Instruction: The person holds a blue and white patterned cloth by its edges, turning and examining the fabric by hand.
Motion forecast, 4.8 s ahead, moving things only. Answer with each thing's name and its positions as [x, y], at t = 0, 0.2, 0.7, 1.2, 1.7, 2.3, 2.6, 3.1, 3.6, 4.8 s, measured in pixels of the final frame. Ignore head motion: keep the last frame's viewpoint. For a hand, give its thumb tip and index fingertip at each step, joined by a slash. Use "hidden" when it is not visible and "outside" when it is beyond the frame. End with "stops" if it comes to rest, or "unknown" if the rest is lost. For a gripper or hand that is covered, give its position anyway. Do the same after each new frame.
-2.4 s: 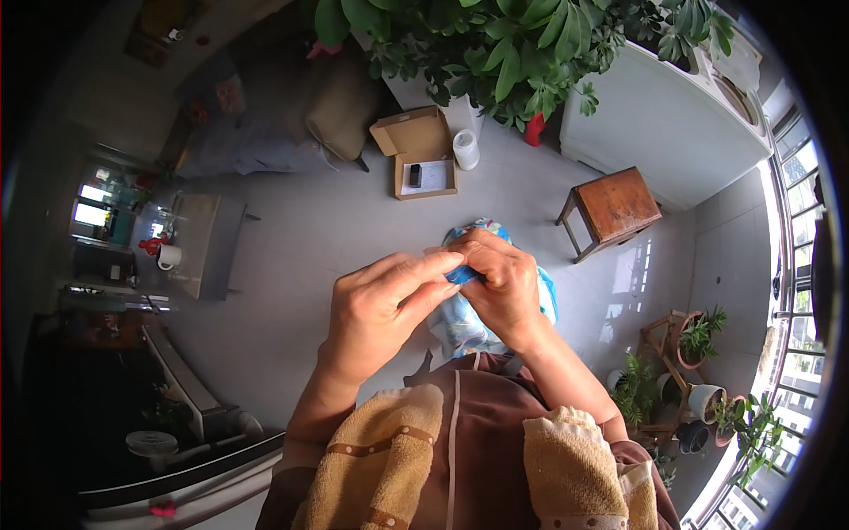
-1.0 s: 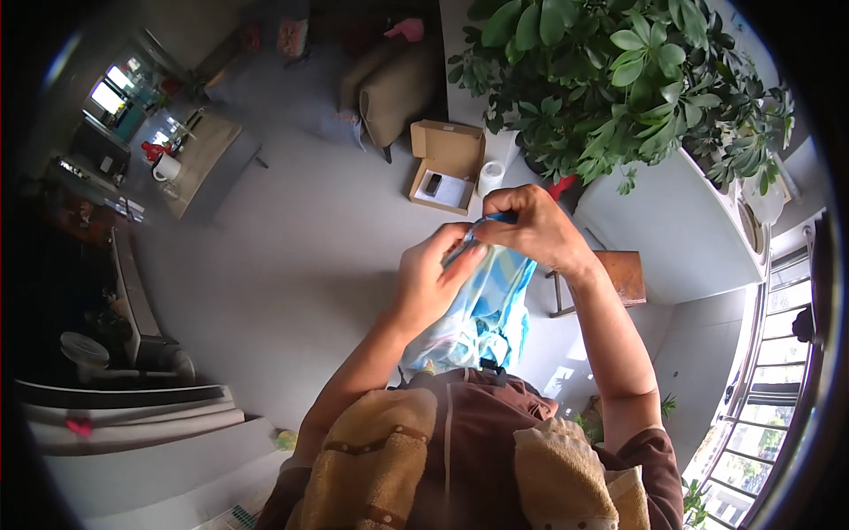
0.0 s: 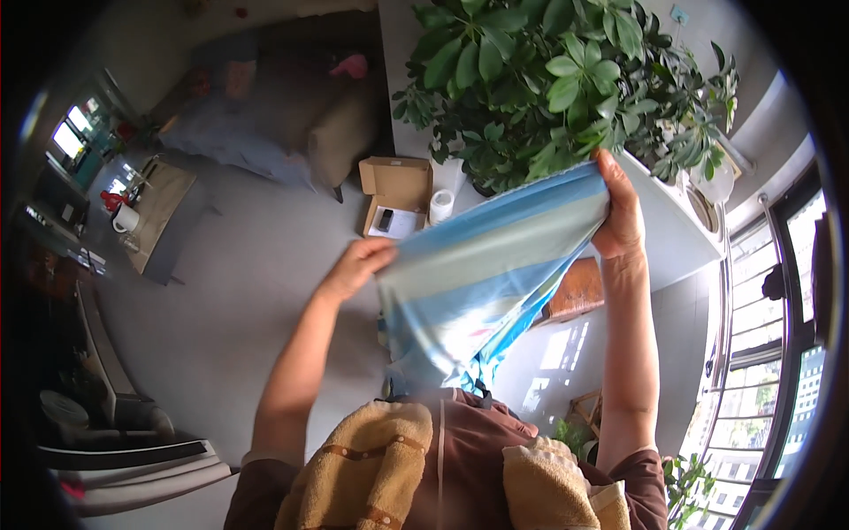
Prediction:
blue and white patterned cloth: [471, 281] [403, 226] [434, 264] [462, 310] [462, 314] [489, 360] [500, 340] [486, 332] [506, 324] [483, 317]
left hand: [392, 252]/[397, 258] [246, 140]/[256, 144] [369, 168]/[385, 177] [421, 252]/[422, 260] [411, 241]/[415, 247] [489, 311]/[494, 300] [382, 284]/[384, 292] [454, 314]/[458, 302] [493, 290]/[493, 303] [336, 260]/[344, 240]
right hand: [606, 160]/[590, 148] [576, 150]/[577, 147] [458, 245]/[448, 200] [443, 299]/[435, 279] [495, 306]/[473, 303] [478, 327]/[457, 319] [507, 313]/[484, 290] [496, 284]/[479, 264] [559, 273]/[544, 261] [560, 341]/[575, 352]

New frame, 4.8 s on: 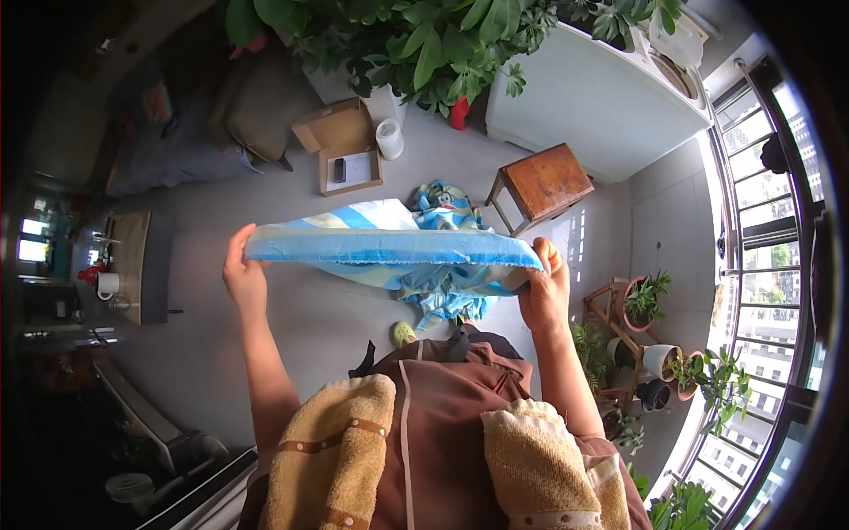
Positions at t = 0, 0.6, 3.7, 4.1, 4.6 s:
blue and white patterned cloth: [418, 258] [451, 243] [409, 252] [404, 252] [394, 256]
left hand: [258, 250]/[256, 227] [442, 269]/[439, 255] [353, 308]/[368, 301] [363, 314]/[368, 307] [378, 300]/[353, 272]
right hand: [521, 264]/[545, 273] [473, 271]/[487, 270] [450, 228]/[406, 235] [442, 239]/[401, 242] [464, 232]/[409, 232]

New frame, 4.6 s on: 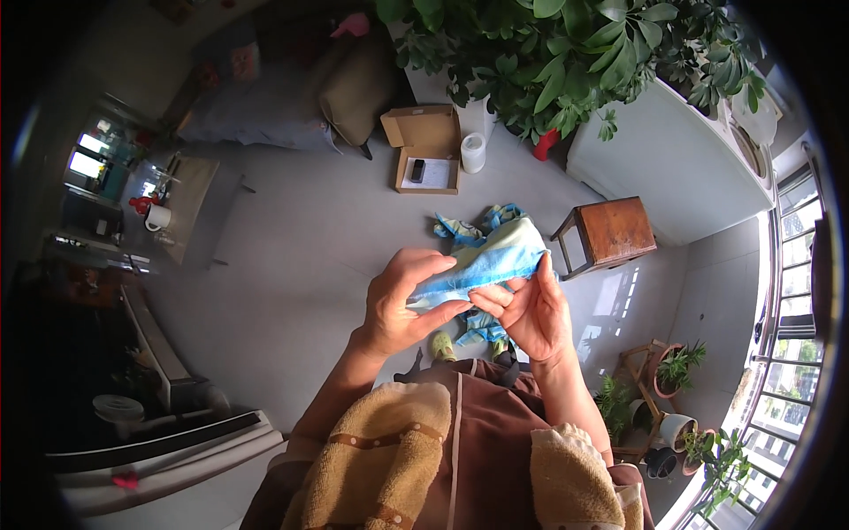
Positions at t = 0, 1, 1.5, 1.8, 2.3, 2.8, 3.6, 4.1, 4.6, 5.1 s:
blue and white patterned cloth: [488, 262] [499, 256] [506, 262] [505, 262] [513, 265] [489, 287] [494, 286] [471, 291] [479, 223] [310, 153]
left hand: [462, 300]/[452, 267] [443, 287]/[439, 276] [454, 274]/[451, 277] [430, 287]/[423, 282] [464, 289]/[460, 287] [339, 402]/[333, 390] [441, 243]/[455, 242] [432, 241]/[432, 236] [382, 240]/[381, 233] [52, 212]/[59, 194]
right hand: [554, 257]/[506, 244] [555, 257]/[505, 246] [545, 271]/[499, 253] [538, 275]/[492, 259] [536, 281]/[491, 269] [528, 237]/[482, 253] [466, 220]/[460, 203] [451, 216]/[450, 225] [533, 43]/[525, 53] outside

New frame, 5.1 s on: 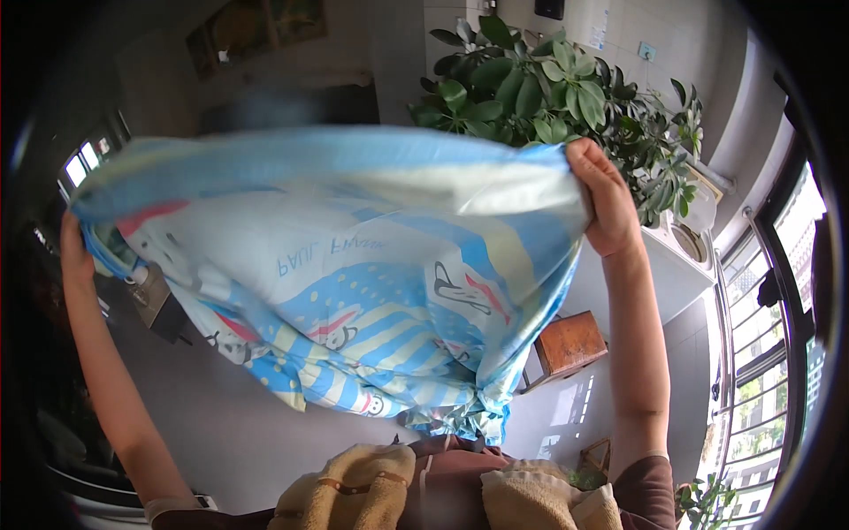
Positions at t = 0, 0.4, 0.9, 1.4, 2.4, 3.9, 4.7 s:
blue and white patterned cloth: [371, 272] [377, 336] [419, 366] [427, 369] [453, 371] [470, 383] [466, 377]
left hand: [78, 203]/[89, 190] [205, 256]/[201, 243] [420, 347]/[424, 340] [431, 317]/[425, 317] [326, 498]/[329, 491] [478, 364]/[477, 355] [456, 369]/[456, 357]
right hand: [574, 148]/[567, 154] [469, 232]/[462, 233] [428, 282]/[419, 284] [442, 291]/[457, 301] [509, 248]/[501, 257] [475, 367]/[479, 360] [485, 345]/[480, 348]

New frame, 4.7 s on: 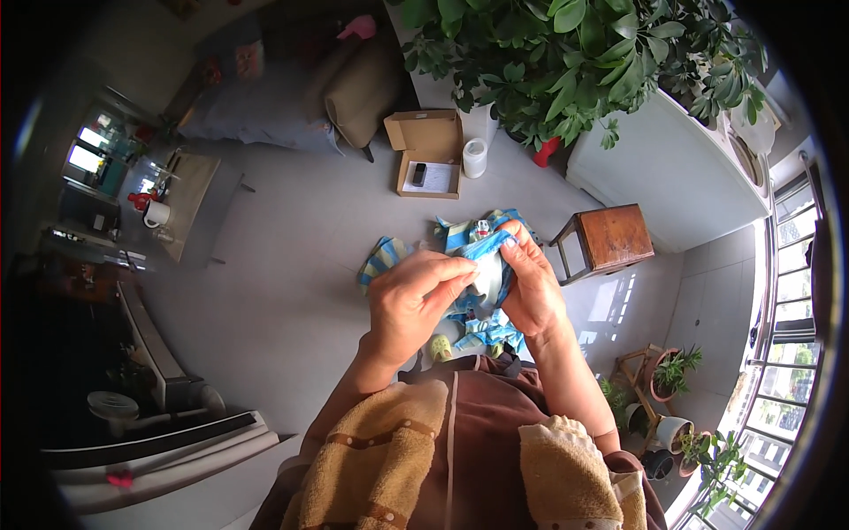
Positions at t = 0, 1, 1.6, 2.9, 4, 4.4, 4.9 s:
blue and white patterned cloth: [480, 281] [461, 310] [479, 259] [487, 291] [461, 295] [459, 279] [474, 264]
left hand: [466, 271]/[465, 255] [451, 259]/[435, 229] [379, 237]/[387, 238] [352, 328]/[355, 321] [350, 391]/[346, 368] [438, 249]/[439, 245] [403, 237]/[416, 234]
right hand: [506, 237]/[500, 241] [441, 240]/[461, 230] [558, 138]/[566, 154] [518, 248]/[501, 252] [488, 236]/[485, 248] [447, 179]/[443, 181] [552, 143]/[546, 155]

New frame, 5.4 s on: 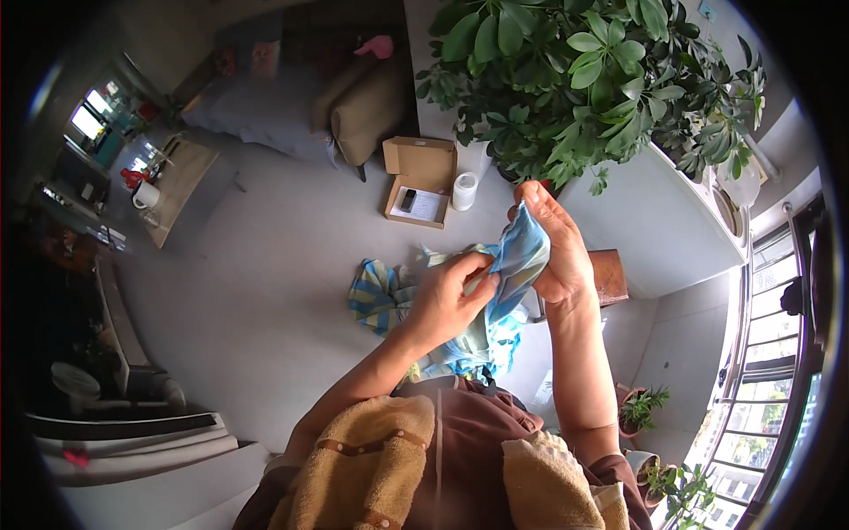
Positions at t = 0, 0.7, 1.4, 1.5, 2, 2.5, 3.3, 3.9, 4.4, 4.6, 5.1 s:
blue and white patterned cloth: [497, 291] [473, 300] [454, 282] [454, 288] [431, 286] [459, 311] [455, 307] [454, 286] [424, 283] [437, 266] [444, 263]
left hand: [491, 283]/[492, 267] [458, 235]/[460, 236] [410, 242]/[417, 234] [417, 277]/[410, 259] [360, 266]/[365, 254] [404, 304]/[406, 297] [429, 314]/[432, 291] [337, 344]/[332, 343] [394, 296]/[355, 261] [392, 252]/[389, 237] [352, 226]/[364, 223]
right hand: [536, 192]/[524, 194] [483, 263]/[489, 260] [500, 190]/[491, 205] [508, 184]/[491, 193] [537, 184]/[515, 190] [529, 277]/[544, 258] [471, 284]/[432, 296] [530, 249]/[489, 238] [463, 202]/[418, 219] [473, 195]/[439, 218] [516, 163]/[508, 184]

